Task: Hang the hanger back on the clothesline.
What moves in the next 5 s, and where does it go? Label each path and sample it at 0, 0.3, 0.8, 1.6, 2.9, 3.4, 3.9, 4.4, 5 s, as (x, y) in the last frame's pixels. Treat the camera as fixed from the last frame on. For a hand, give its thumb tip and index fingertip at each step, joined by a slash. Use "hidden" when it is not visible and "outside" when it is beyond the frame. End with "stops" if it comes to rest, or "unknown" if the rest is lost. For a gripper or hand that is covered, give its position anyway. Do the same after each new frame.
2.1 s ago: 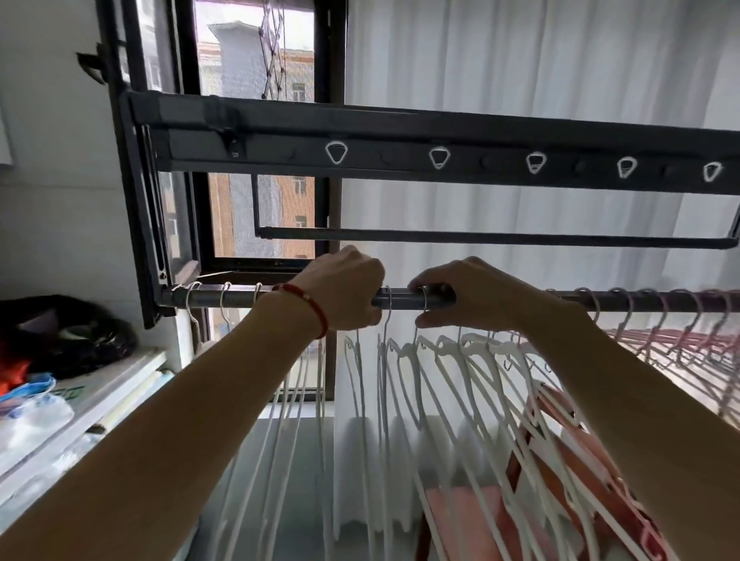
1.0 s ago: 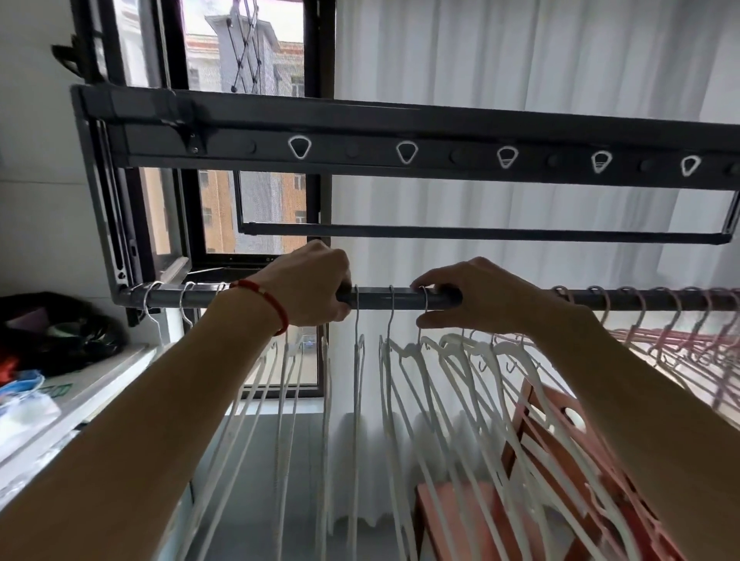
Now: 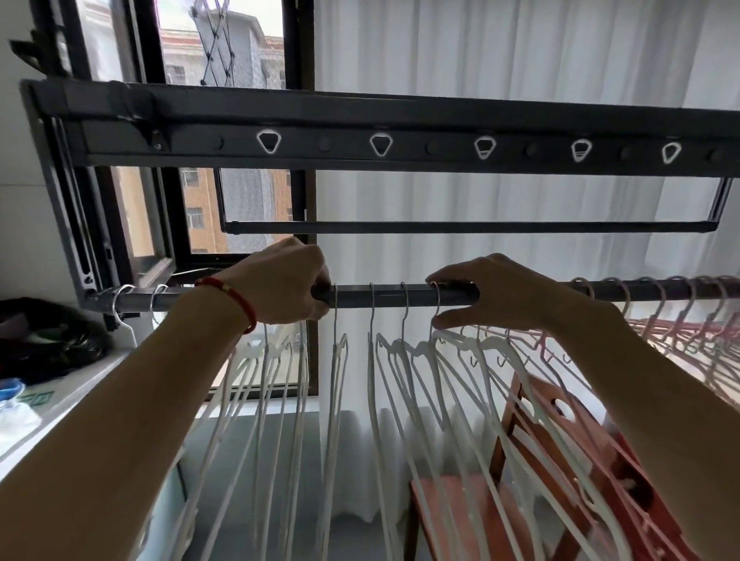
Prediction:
white plastic hanger: hidden (512, 432) (490, 425) (468, 426) stops
pink wire hanger: hidden hidden hidden hidden (625, 413) (595, 412) (572, 423) stops
left hand: (327, 308)/(327, 301) (380, 321)/(371, 241) (418, 324)/(405, 262) (460, 300)/(453, 289) (481, 302)/(475, 293) (480, 300)/(473, 293) (481, 301)/(474, 292) (481, 303)/(479, 294) (481, 305)/(480, 298)
right hand: (434, 319)/(431, 286) (472, 318)/(467, 284) (457, 316)/(450, 290) (491, 314)/(492, 292) (549, 317)/(521, 268) (551, 319)/(541, 289) (577, 317)/(553, 269) (600, 324)/(567, 283) (601, 324)/(577, 289)

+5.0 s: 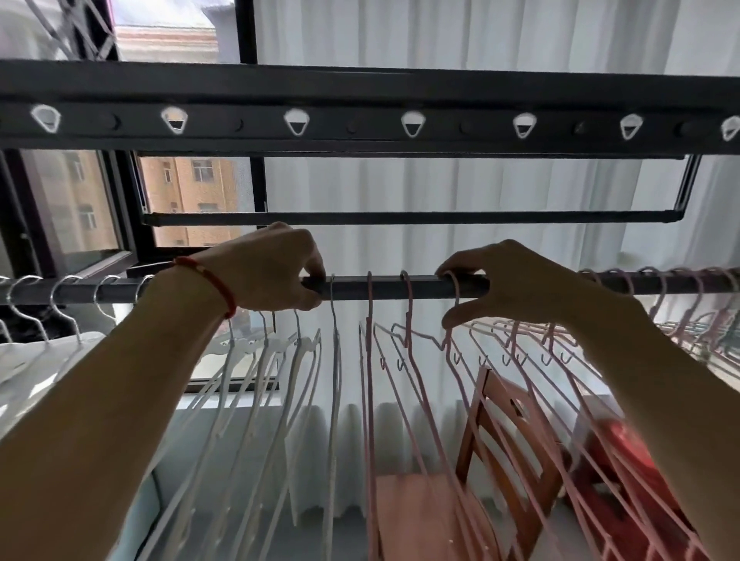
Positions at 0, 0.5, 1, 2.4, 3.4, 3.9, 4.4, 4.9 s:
pink wire hanger: (476, 422) (461, 423) (470, 441) stops
pink wire hanger: hidden hidden (553, 428) (491, 435) (509, 441) stops
pink wire hanger: hidden hidden hidden (576, 422) (546, 435) (529, 433) (542, 440) (542, 440)
pink wire hanger: hidden hidden hidden hidden hidden (629, 428) (636, 431) (594, 433)
left hand: (322, 299)/(325, 291) (324, 305)/(323, 295) (442, 299)/(435, 243) (429, 287)/(426, 276) (435, 287)/(434, 276) (430, 288)/(429, 276) (438, 286)/(435, 277) (444, 285)/(440, 275)
right hand: (441, 321)/(439, 282) (448, 323)/(437, 268) (519, 312)/(514, 263) (463, 312)/(462, 280) (514, 318)/(496, 256) (494, 319)/(476, 257) (587, 314)/(563, 262) (555, 315)/(538, 273)

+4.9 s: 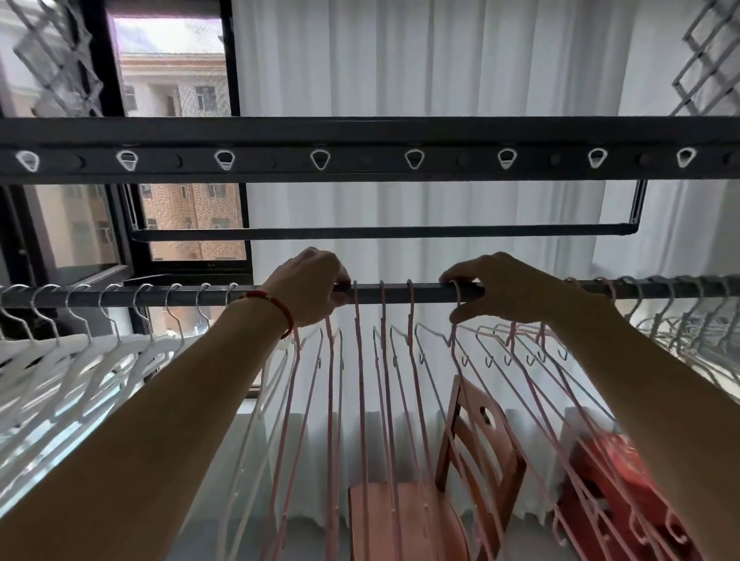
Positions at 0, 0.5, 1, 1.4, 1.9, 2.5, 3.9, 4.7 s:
pink wire hanger: (468, 422) (450, 427) stops
pink wire hanger: hidden (530, 427) (534, 432) (491, 429) (485, 426) (478, 421) stops
pink wire hanger: hidden hidden hidden hidden (567, 428) (557, 414) (499, 421) (499, 421)
pink wire hanger: hidden hidden hidden hidden hidden hidden (598, 423) (545, 424)
left hand: (349, 293)/(350, 284) (342, 295)/(346, 285) (342, 295)/(346, 283) (346, 296)/(349, 284) (340, 295)/(344, 285) (450, 306)/(440, 279) (449, 296)/(441, 307) (443, 300)/(437, 308)
right hand: (447, 319)/(442, 283) (430, 320)/(426, 287) (503, 315)/(492, 279) (467, 316)/(465, 289) (468, 321)/(457, 275) (526, 310)/(518, 283) (566, 319)/(556, 290) (520, 320)/(520, 294)

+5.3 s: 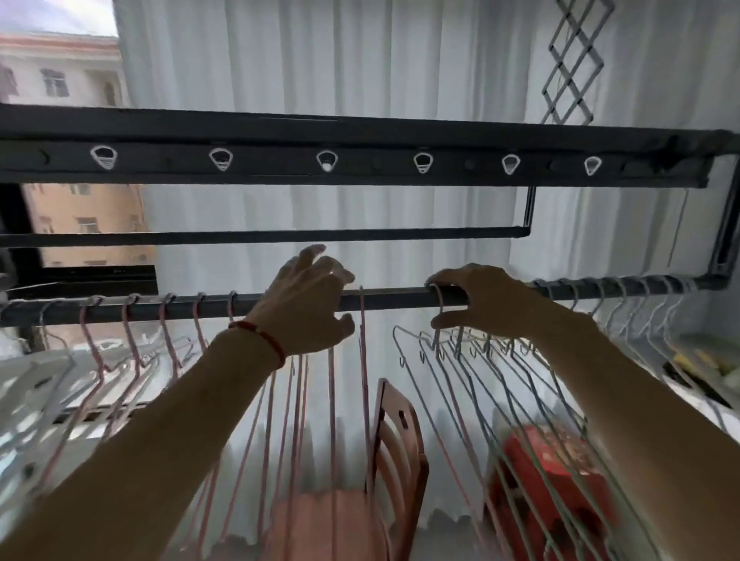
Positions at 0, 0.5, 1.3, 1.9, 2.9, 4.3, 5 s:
pink wire hanger: (453, 428) (403, 419) (403, 431) stops
grey-green wire hanger: hidden (489, 417) (489, 417) (462, 428) (426, 426) stops
grey-green wire hanger: hidden hidden hidden (520, 423) (516, 424) (488, 425) (476, 424)
grey-green wire hanger: hidden hidden hidden hidden hidden (567, 420) (525, 421)
left hand: (352, 317)/(348, 278) (346, 313)/(340, 318) (350, 312)/(345, 311) (351, 310)/(349, 312) (349, 309)/(348, 307) (470, 316)/(453, 270) (457, 312)/(442, 291)
right hand: (428, 321)/(427, 286) (384, 326)/(402, 303) (415, 328)/(410, 269) (438, 324)/(443, 297) (479, 328)/(471, 291) (510, 325)/(497, 286) (470, 327)/(455, 270)

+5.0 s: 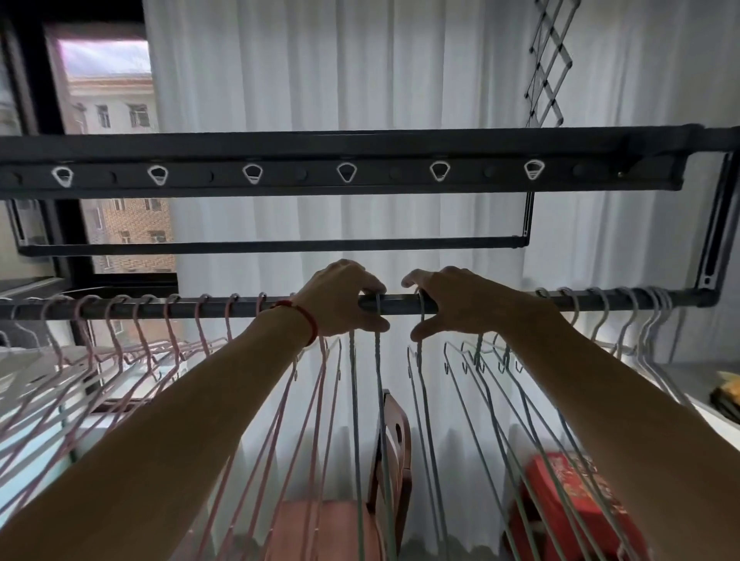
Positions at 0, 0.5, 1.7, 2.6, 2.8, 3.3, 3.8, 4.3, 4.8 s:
grey-green wire hanger: (495, 430) (495, 430) (468, 432) (460, 433) stops
grey-green wire hanger: hidden hidden (540, 428) (523, 436) (488, 434) stops
grey-green wire hanger: hidden hidden hidden hidden hidden (564, 432) (568, 434) (532, 431) (517, 431)
left hand: (389, 320)/(382, 299) (392, 322)/(387, 284) (410, 313)/(398, 319) (412, 309)/(400, 307) (411, 307)/(401, 306) (404, 308)/(397, 305) (406, 308)/(398, 307) (407, 310)/(401, 306) (400, 308)/(395, 304)
right hand: (409, 336)/(402, 278) (403, 334)/(396, 277) (446, 328)/(452, 307) (497, 330)/(492, 301) (475, 331)/(487, 309) (465, 329)/(472, 309) (531, 332)/(520, 287) (500, 334)/(492, 282) (483, 339)/(473, 280)

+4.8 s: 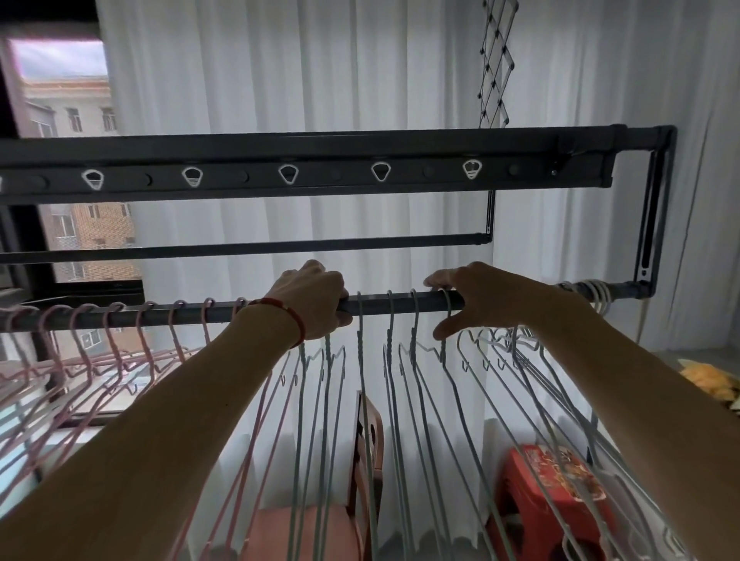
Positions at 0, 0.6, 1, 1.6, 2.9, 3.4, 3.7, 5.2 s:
light grey wire hanger: hidden hidden hidden (552, 428) (489, 432) (488, 426) stops
light grey wire hanger: hidden hidden hidden hidden (570, 437) (576, 431) (541, 426) (519, 430)
light grey wire hanger: hidden hidden hidden hidden hidden hidden (614, 428) (577, 428)
left hand: (348, 308)/(346, 304) (349, 310)/(344, 307) (350, 310)/(348, 304) (454, 311)/(443, 265) (424, 300)/(416, 302) (429, 304)/(418, 311) (431, 302)/(419, 312) (435, 300)/(425, 307)
right hand: (430, 335)/(424, 278) (383, 327)/(385, 300) (387, 328)/(381, 283) (515, 310)/(508, 272) (464, 331)/(458, 286) (534, 325)/(522, 286) (506, 325)/(503, 296) (533, 332)/(518, 276)

